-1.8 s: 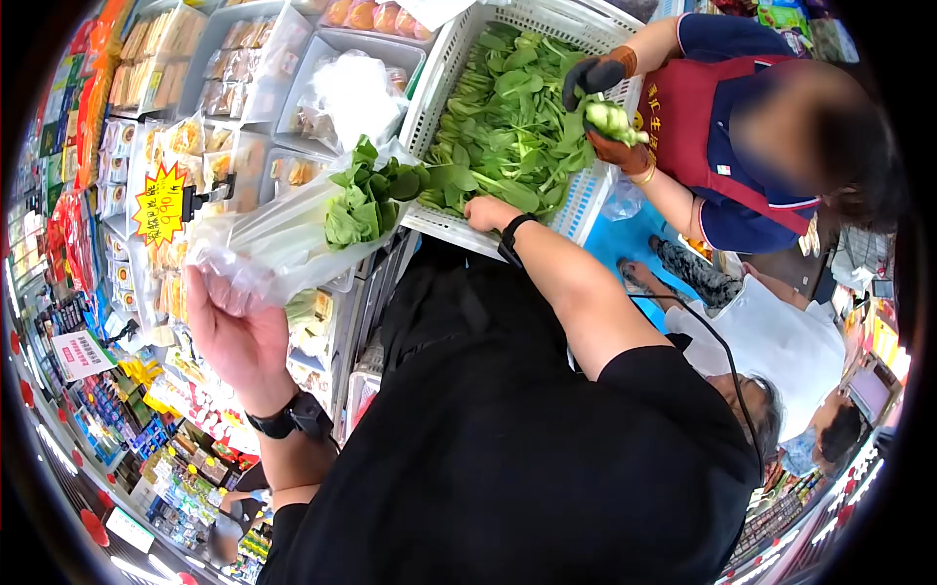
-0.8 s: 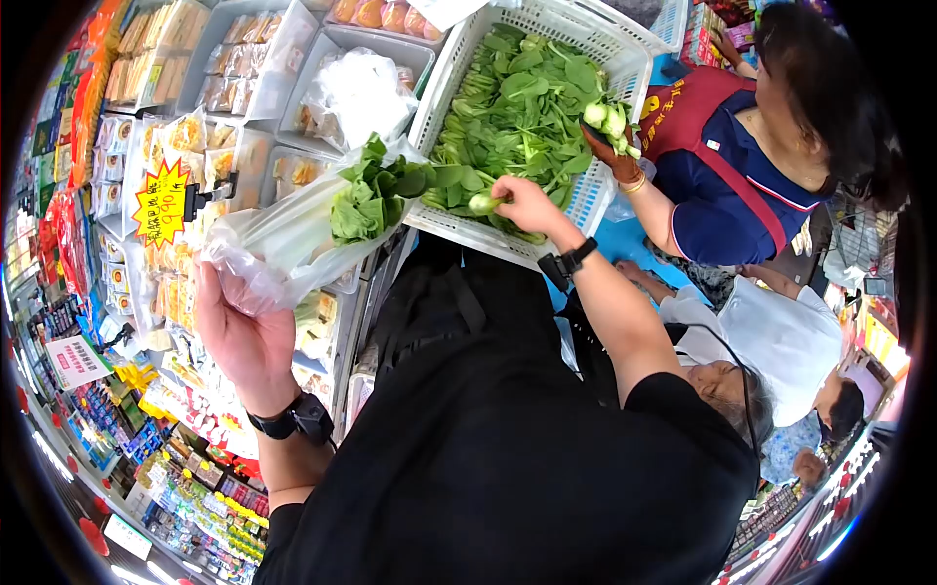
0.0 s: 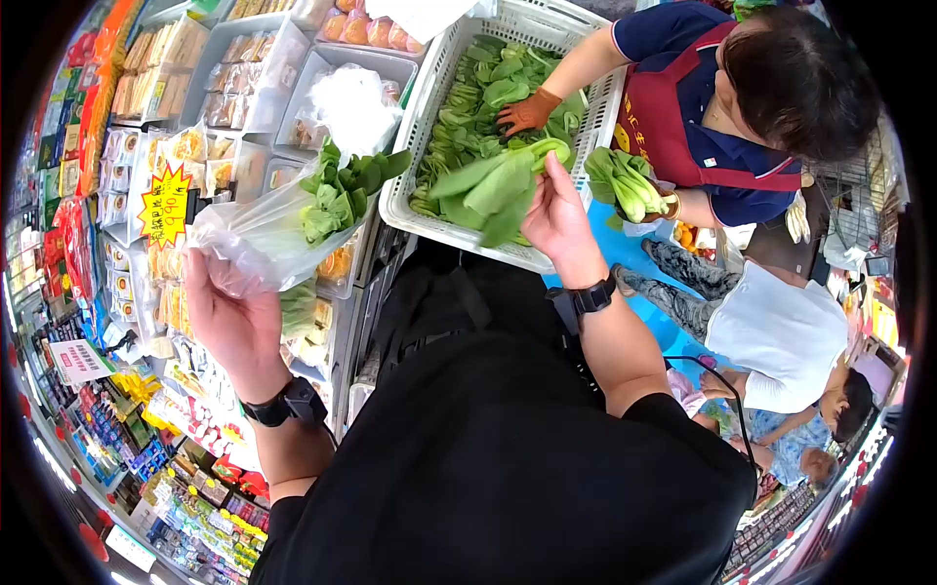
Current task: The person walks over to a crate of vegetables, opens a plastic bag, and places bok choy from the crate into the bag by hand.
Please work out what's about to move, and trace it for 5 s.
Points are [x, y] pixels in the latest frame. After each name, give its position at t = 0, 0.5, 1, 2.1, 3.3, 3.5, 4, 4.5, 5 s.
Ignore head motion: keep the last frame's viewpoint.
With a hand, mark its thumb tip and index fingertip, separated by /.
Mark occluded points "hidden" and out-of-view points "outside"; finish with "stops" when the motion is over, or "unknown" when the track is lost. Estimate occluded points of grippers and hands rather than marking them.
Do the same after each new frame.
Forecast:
clear plastic bag of bok choy: [287, 227] [369, 222] [450, 213] [454, 217] [478, 227] [478, 229] [486, 217] [486, 224] [496, 222]
bok choy with long pale stalk: [501, 183] [507, 195] [477, 228] [433, 201] hidden hidden hidden hidden hidden
left hand: [189, 249]/[201, 248] [286, 208]/[297, 210] [390, 212]/[397, 217] [444, 249]/[440, 259] [412, 200]/[413, 207] [390, 195]/[391, 197] [421, 210]/[405, 214] [440, 218]/[427, 213] [430, 204]/[429, 203]
right hand: [549, 152]/[532, 146] [513, 186]/[504, 160] [466, 200]/[452, 196] [449, 225]/[445, 219] [521, 231]/[526, 227] [534, 228]/[544, 233] [548, 208]/[553, 209] [548, 206]/[535, 211] [549, 221]/[558, 201]

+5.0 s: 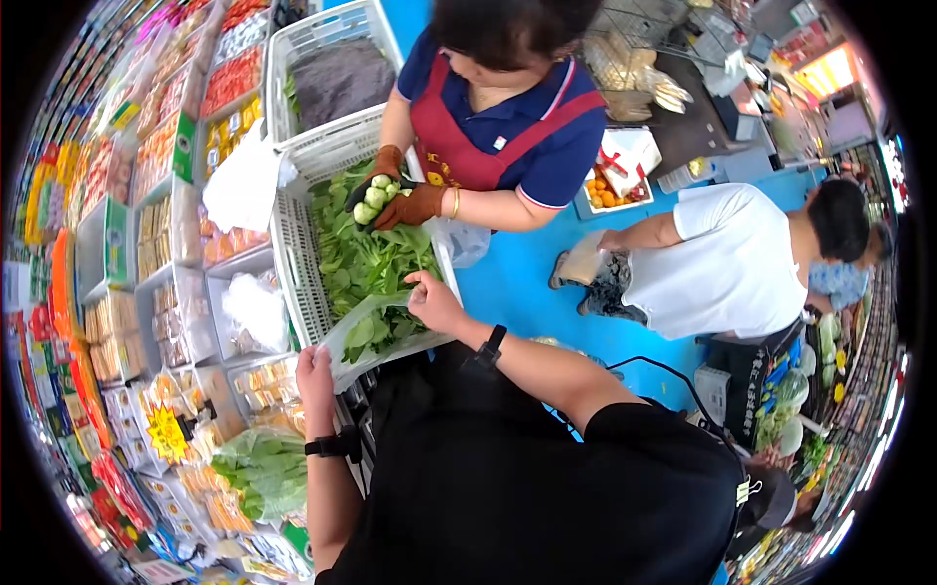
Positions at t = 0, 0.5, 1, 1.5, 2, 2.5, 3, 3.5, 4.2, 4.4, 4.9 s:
clear plastic bag of bok choy: [375, 331] [358, 343] [343, 347] [239, 357] [219, 403] [209, 374] [280, 292] [341, 278] [365, 275] [362, 274] [359, 280]
left hand: [322, 348]/[324, 348] [306, 378]/[306, 382] [287, 381]/[288, 365] [193, 431]/[199, 387] [175, 487]/[169, 440] [179, 455]/[194, 405] [240, 323]/[264, 303] [299, 318]/[320, 315] [339, 311]/[348, 310] [345, 309]/[352, 307] [352, 302]/[357, 294]
right hand: [410, 302]/[409, 281] [411, 335]/[410, 319] [399, 320]/[406, 312] [403, 326]/[408, 322] [322, 342]/[316, 348] [363, 339]/[354, 332] [400, 329]/[410, 321] [353, 318]/[339, 321] [390, 298]/[384, 280] [409, 305]/[402, 273] [415, 322]/[415, 313]

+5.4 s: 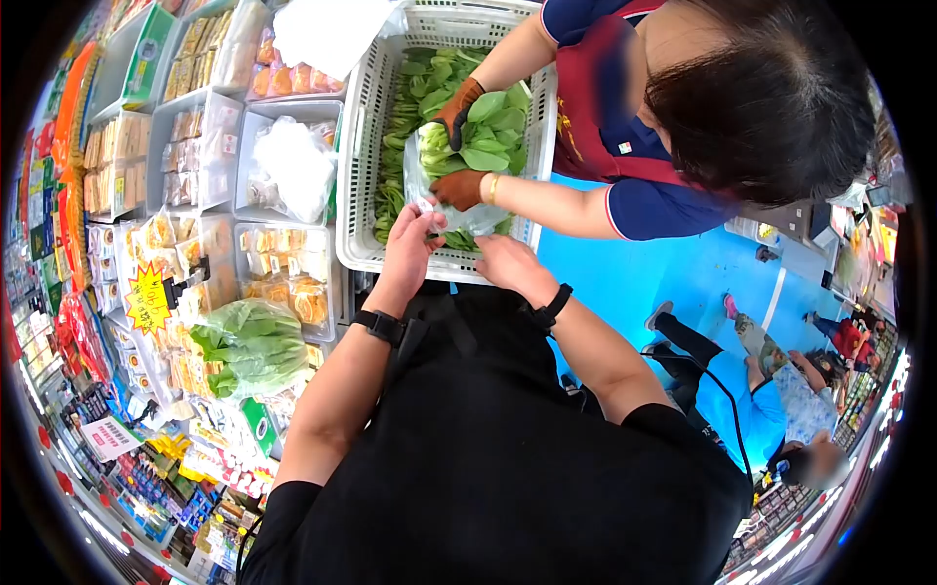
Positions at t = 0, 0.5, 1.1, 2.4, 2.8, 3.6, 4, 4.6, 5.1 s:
clear plastic bag of bok choy: [447, 190] [455, 190] [452, 195] [464, 191] [457, 192] [444, 190] [419, 191] [424, 198] [432, 204]
left hand: [425, 210]/[433, 198] [433, 206]/[441, 194] [434, 204]/[440, 196] [420, 202]/[426, 193] [429, 218]/[437, 213] [421, 240]/[433, 232] [395, 264]/[407, 264] [399, 192]/[401, 178] [444, 143]/[440, 137]
right hand: [484, 257]/[485, 246] [486, 262]/[486, 248] [485, 263]/[486, 248] [482, 262]/[482, 248] [470, 256]/[470, 232] [448, 263]/[452, 249] [425, 264]/[436, 255] [401, 283]/[404, 271] [454, 269]/[452, 259]

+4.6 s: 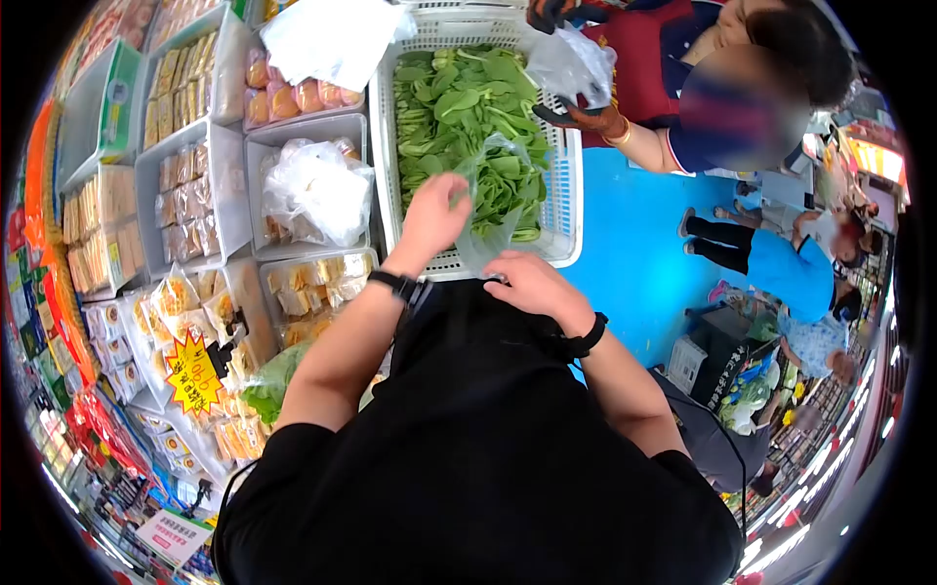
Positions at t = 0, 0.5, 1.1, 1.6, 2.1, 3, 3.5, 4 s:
clear plastic bag of bok choy: [495, 197] [508, 200] [517, 184] [543, 193] [555, 182] [538, 194] [533, 201] [536, 203]
bok choy with broad leaves: hidden hidden hidden hidden hidden [443, 216] [401, 166] [417, 202]
left hand: [467, 195]/[464, 181] [487, 141]/[480, 137] [448, 175]/[441, 186] [441, 214]/[433, 215] [430, 234]/[422, 232] [435, 210]/[418, 215] [375, 213]/[405, 213] [468, 231]/[465, 203]
right hand: [491, 284]/[488, 272] [542, 258]/[540, 249] [606, 205]/[601, 197] [600, 216]/[596, 211] [623, 200]/[622, 198] [617, 215]/[614, 209] [607, 213]/[606, 210] [602, 231]/[601, 223]

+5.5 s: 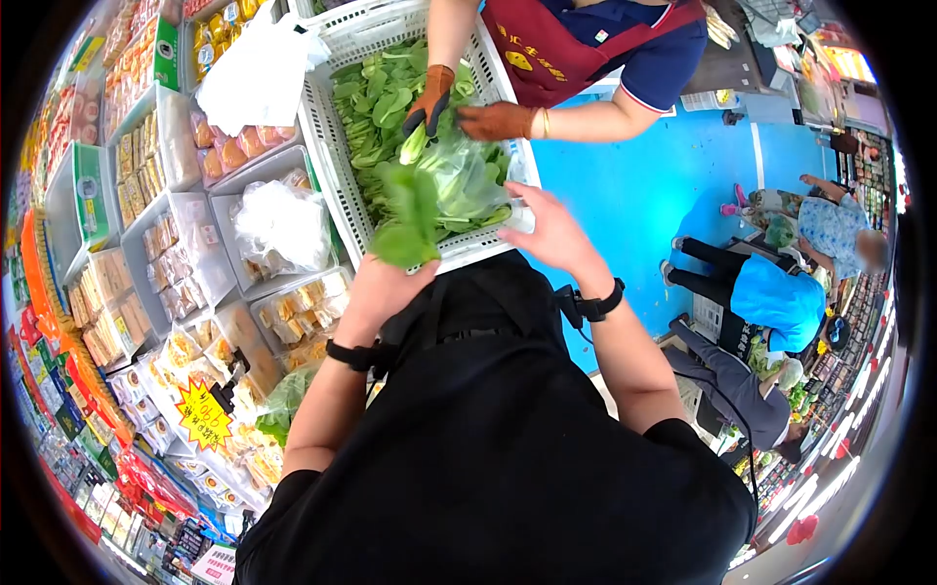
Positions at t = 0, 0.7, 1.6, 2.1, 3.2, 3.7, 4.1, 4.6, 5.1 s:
clear plastic bag of bok choy: [466, 173] [466, 173] [455, 167] [452, 174] [443, 213] [445, 220] [441, 233] [439, 238] [429, 248]
bok choy with broad leaves: [407, 222] [525, 227] [555, 197] [572, 173] [546, 174] [499, 219] [490, 221] [468, 236] [448, 241]
left hand: [432, 258]/[425, 233] [463, 267]/[458, 240] [452, 218]/[447, 209] [432, 202]/[432, 205] [455, 232]/[446, 229] [474, 238]/[464, 237] [473, 249]/[459, 255] [458, 258]/[453, 263] [470, 278]/[465, 264]
right hand: [508, 230]/[510, 185] [503, 247]/[503, 221] [538, 206]/[542, 191] [557, 184]/[558, 168] [540, 185]/[532, 166] [505, 222]/[490, 212] [511, 228]/[489, 221] [464, 233]/[454, 228] [449, 236]/[439, 227]

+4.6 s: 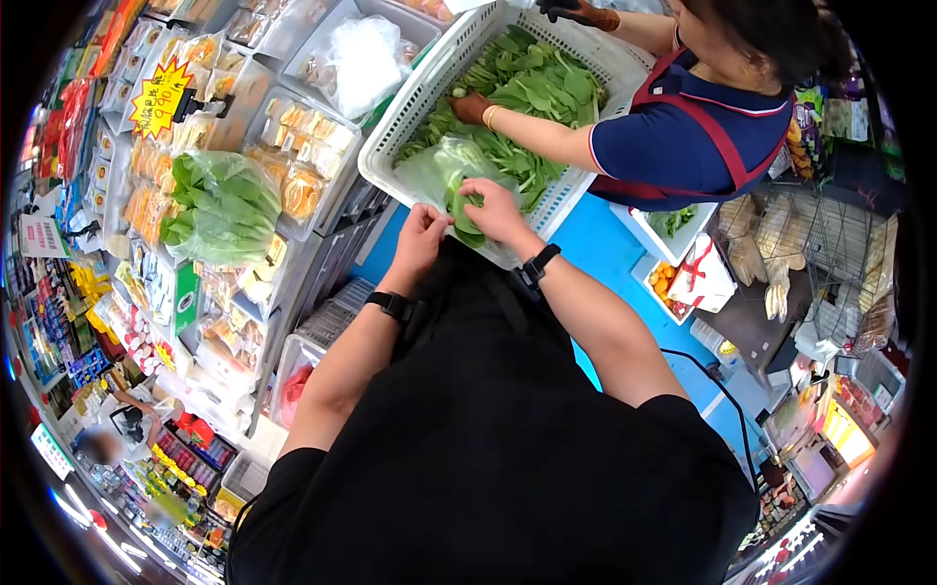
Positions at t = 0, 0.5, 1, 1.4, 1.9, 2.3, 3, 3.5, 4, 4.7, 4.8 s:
clear plastic bag of bok choy: [454, 173] [445, 169] [436, 157] [426, 154] [424, 154] [430, 154] [428, 126] [436, 132] [440, 133] [462, 159] [465, 162]
bok choy with broad leaves: [467, 208] [450, 198] hidden hidden hidden hidden hidden hidden hidden hidden hidden
left hand: [443, 213]/[436, 212] [436, 233]/[443, 220] [427, 234]/[436, 227] [398, 216]/[401, 214] [367, 195]/[366, 196] [351, 184]/[348, 185] [366, 172]/[362, 173] [375, 179]/[372, 180] [384, 180]/[379, 182] [455, 241]/[451, 240] [453, 230]/[450, 230]
right hand: [467, 203]/[465, 192] [454, 194]/[455, 181] [436, 186]/[436, 168] [481, 167]/[481, 168] [471, 186]/[470, 185] [488, 182]/[490, 178] [499, 230]/[499, 233] [488, 232]/[489, 235] [488, 229]/[490, 226] [563, 202]/[567, 187] [564, 197]/[570, 180]

